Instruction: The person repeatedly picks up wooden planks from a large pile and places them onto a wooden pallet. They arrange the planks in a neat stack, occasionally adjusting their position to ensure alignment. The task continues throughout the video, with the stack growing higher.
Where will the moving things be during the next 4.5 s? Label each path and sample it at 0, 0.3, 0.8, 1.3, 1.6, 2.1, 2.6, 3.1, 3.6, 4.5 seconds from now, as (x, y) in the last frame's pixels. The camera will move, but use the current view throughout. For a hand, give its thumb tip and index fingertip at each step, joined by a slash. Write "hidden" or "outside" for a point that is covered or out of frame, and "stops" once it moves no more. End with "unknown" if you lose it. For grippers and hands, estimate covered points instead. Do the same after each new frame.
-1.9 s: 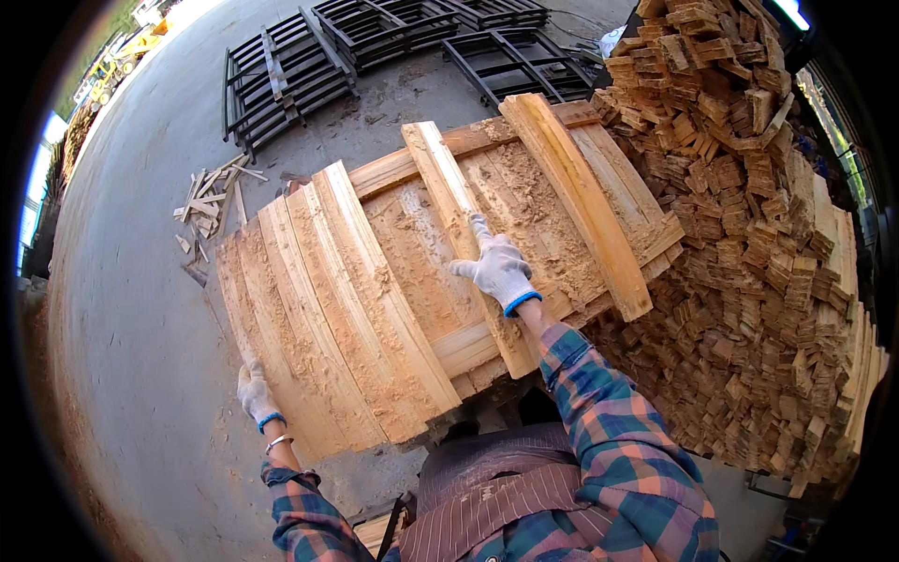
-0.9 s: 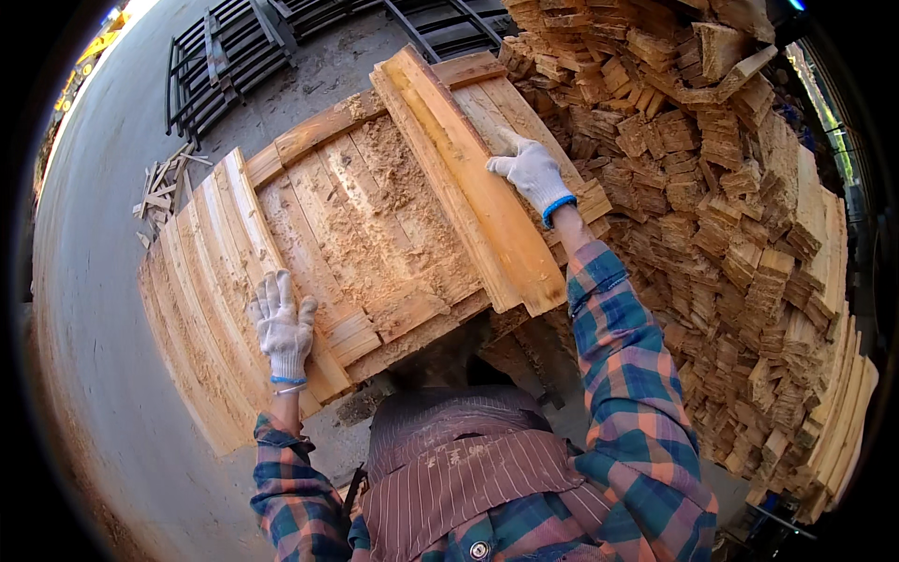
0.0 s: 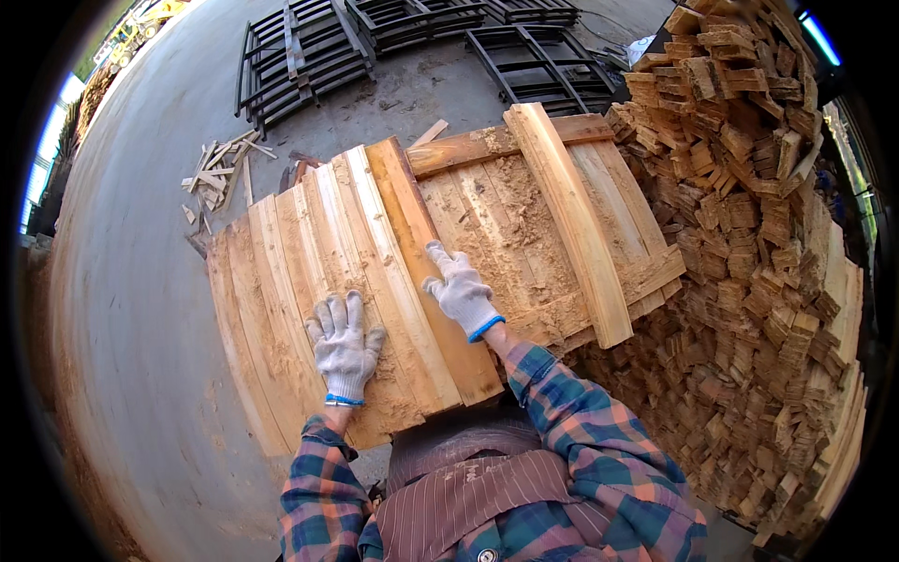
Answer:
bundle of sawdusty planks: hidden hidden hidden hidden hidden (808, 261) (808, 261) (814, 249) (809, 234) (779, 253)
left hand: (380, 333)/(353, 297) (374, 329)/(348, 296) (312, 323)/(281, 302) (301, 325)/(272, 302) (310, 305)/(277, 279) (662, 246)/(655, 196) (814, 313)/(844, 296) (831, 293)/(849, 250) (829, 284)/(833, 250) (758, 295)/(752, 311)
right hand: (424, 282)/(433, 244) (426, 267)/(430, 234) (316, 182)/(325, 163) (503, 199)/(534, 141) (572, 224)/(599, 179) (741, 286)/(777, 260) (831, 356)/(848, 337) (836, 314)/(849, 302) (834, 286)/(840, 292) (786, 329)/(810, 331)

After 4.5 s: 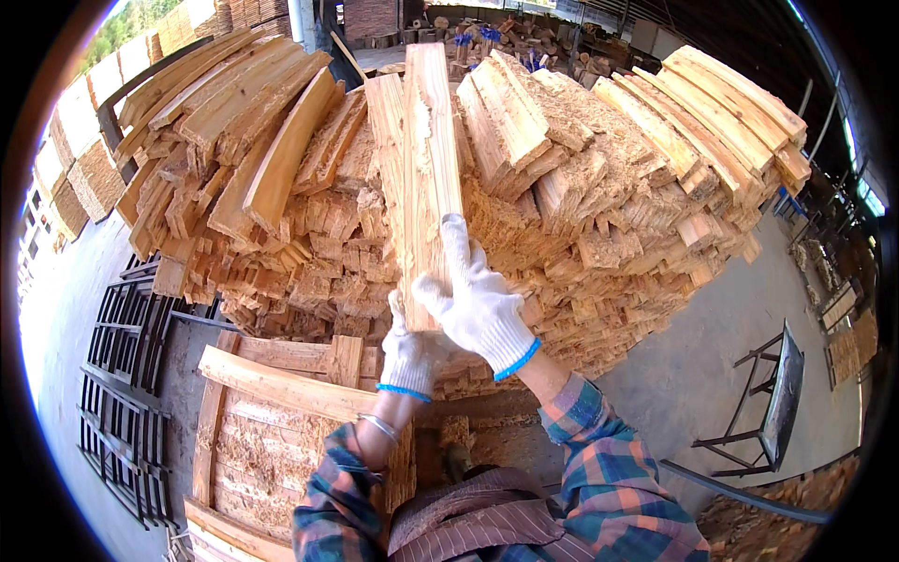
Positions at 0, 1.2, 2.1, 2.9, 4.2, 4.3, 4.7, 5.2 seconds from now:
light wooden plank: (295, 393) (295, 393) (295, 393) (295, 393) (295, 393) (295, 393) (287, 373) outside
light wooden plank: (295, 386) (295, 386) (295, 386) (295, 386) (295, 386) (295, 386) (284, 363) outside
bundle of sawdusty planks: (421, 183) (416, 291) (282, 486) (275, 496) (264, 482) (255, 487) stops
left hand: (384, 294)/(421, 288) (410, 403)/(389, 392) (298, 498)/(305, 510) (302, 529)/(274, 526) (312, 529)/(283, 523) (311, 528)/(282, 522) (308, 527)/(280, 522) outside/(328, 559)
right hand: (418, 285)/(459, 221) (444, 303)/(430, 296) (269, 463)/(276, 469) (257, 457)/(264, 459) (279, 434)/(258, 414) (279, 423)/(262, 412) (304, 387)/(275, 345) outside/(318, 551)

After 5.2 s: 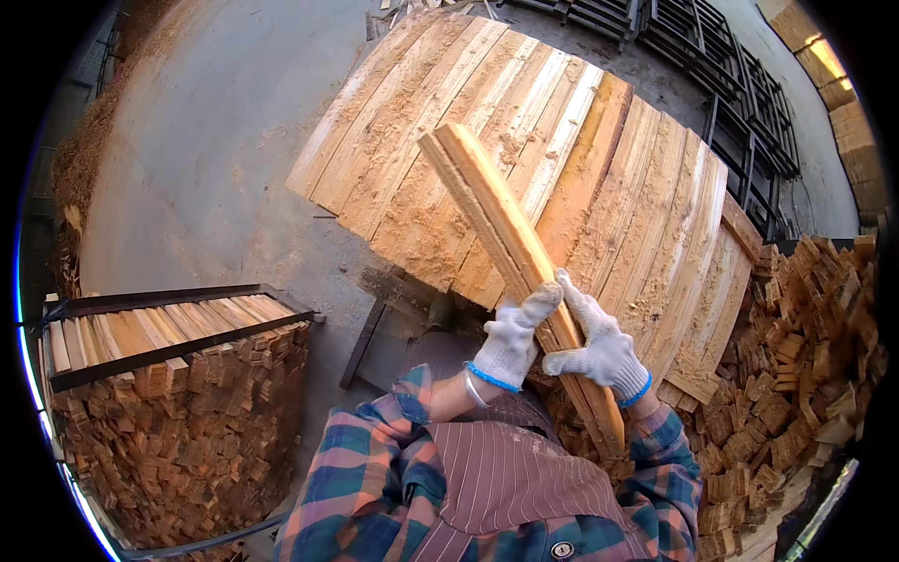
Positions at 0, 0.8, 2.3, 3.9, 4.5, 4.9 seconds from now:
light wooden plank: (517, 274) (444, 292) (370, 188) hidden hidden hidden
light wooden plank: (535, 264) (539, 201) (416, 159) hidden hidden hidden
bundle of rough planks: hidden hidden hidden outside outside (766, 542)
left hand: (554, 320)/(551, 283) (412, 282)/(418, 260) (396, 144)/(411, 137) (732, 478)/(780, 436) outside (795, 516)/(784, 517)
right hand: (543, 368)/(565, 276) (590, 241)/(579, 195) (436, 226)/(448, 155) outside outside (756, 558)/outside

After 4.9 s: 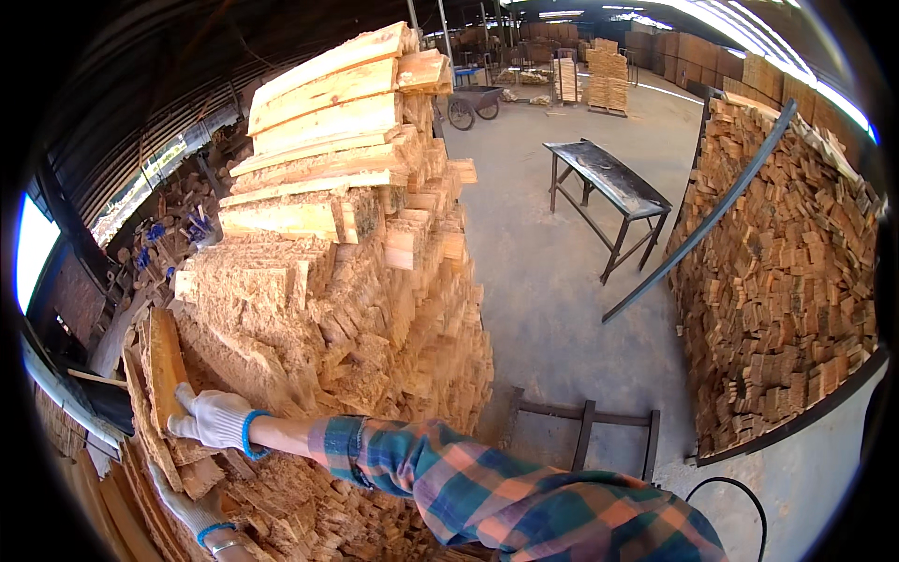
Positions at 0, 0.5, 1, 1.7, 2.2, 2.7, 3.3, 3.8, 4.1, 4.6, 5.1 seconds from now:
bundle of rough planks: (166, 400) (151, 428) (165, 423) (180, 401) (160, 400) (178, 385) (160, 405) (179, 496) (209, 516) (249, 511) (308, 546)
left hand: (147, 469)/(160, 448) (160, 471)/(162, 442) (157, 468)/(158, 438) (158, 467)/(156, 450) (163, 476)/(147, 464) (151, 475)/(162, 453) (180, 475)/(150, 470) (196, 529)/(197, 500) (223, 529)/(228, 507) (290, 526)/(273, 519) outside
right hand: (174, 427)/(189, 396) (223, 438)/(216, 405) (236, 430)/(249, 403) (219, 473)/(211, 412) (179, 457)/(200, 442) (198, 440)/(214, 407) (151, 419)/(173, 387) (201, 445)/(208, 449) (245, 445)/(260, 434) (298, 484)/(298, 480) (389, 537)/(364, 523)

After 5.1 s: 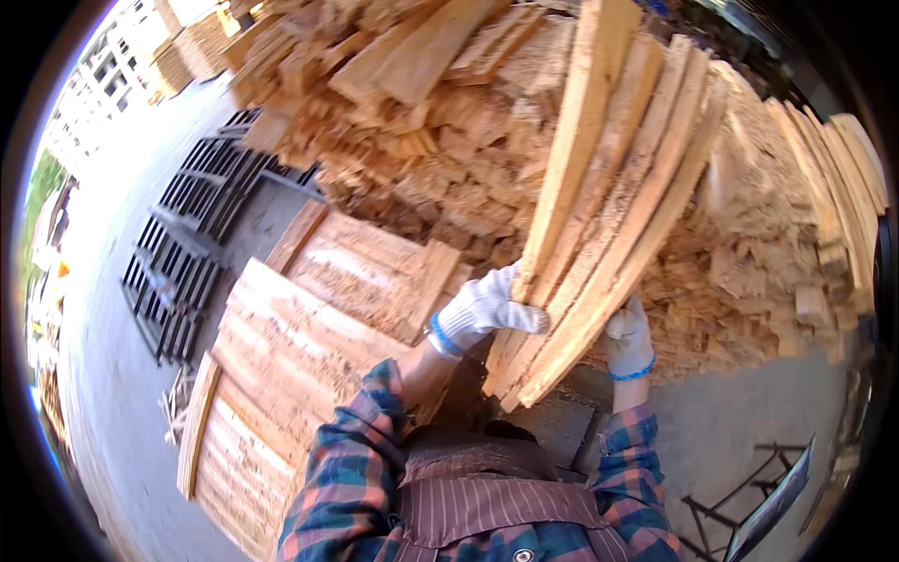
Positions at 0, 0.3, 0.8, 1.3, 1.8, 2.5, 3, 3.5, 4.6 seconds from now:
bundle of rough planks: (604, 211) (372, 202) (199, 298) (310, 295) (347, 304) (337, 319) (353, 314) (325, 331) (325, 331)
flat wooden slat: hidden hidden hidden hidden hidden hidden hidden (390, 266) (459, 390)
flat wooden slat: hidden hidden hidden hidden (314, 364) (303, 405) (305, 399) (265, 447) (262, 476)
left hand: (543, 326)/(541, 278) (353, 305)/(340, 253) (243, 363)/(235, 352) (305, 297)/(311, 310) (306, 346)/(314, 357) (285, 408)/(288, 400) (296, 414)/(291, 404) (245, 441)/(250, 433) (244, 470)/(243, 470)
right hand: (612, 299)/(601, 269) (427, 285)/(410, 257) (268, 335)/(252, 312) (309, 248)/(312, 264) (370, 224)/(370, 223) (339, 288)/(336, 237) (368, 235)/(361, 228) (373, 290)/(378, 243) (436, 380)/(464, 347)

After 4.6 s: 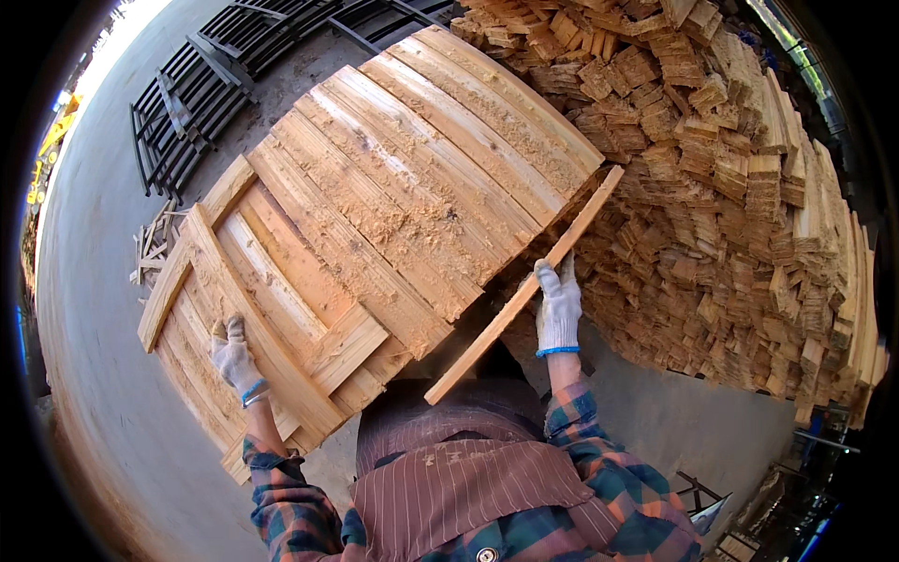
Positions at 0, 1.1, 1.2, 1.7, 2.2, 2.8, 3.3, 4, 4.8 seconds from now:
flat wooden slat: (531, 285) (487, 241) (494, 241) (493, 240) (493, 240) (493, 240) (493, 240) (493, 240) hidden
flat wooden slat: (253, 326) (250, 329) (256, 319) (277, 293) (368, 128) (349, 81) (377, 61) stops
left hand: (234, 314)/(229, 314) (229, 320)/(221, 324) (227, 319)/(223, 321) (243, 285)/(242, 285) (273, 253)/(237, 257) (283, 266)/(249, 257) (268, 264)/(244, 247) (663, 153)/(657, 89) (783, 134)/(787, 110)
right hand: (538, 263)/(563, 243) (487, 238)/(467, 227) (493, 234)/(463, 229) (413, 267)/(379, 202) (445, 121)/(401, 102) (365, 78)/(340, 77) (353, 94)/(344, 83) (748, 244)/(781, 227) (805, 167)/(802, 171)

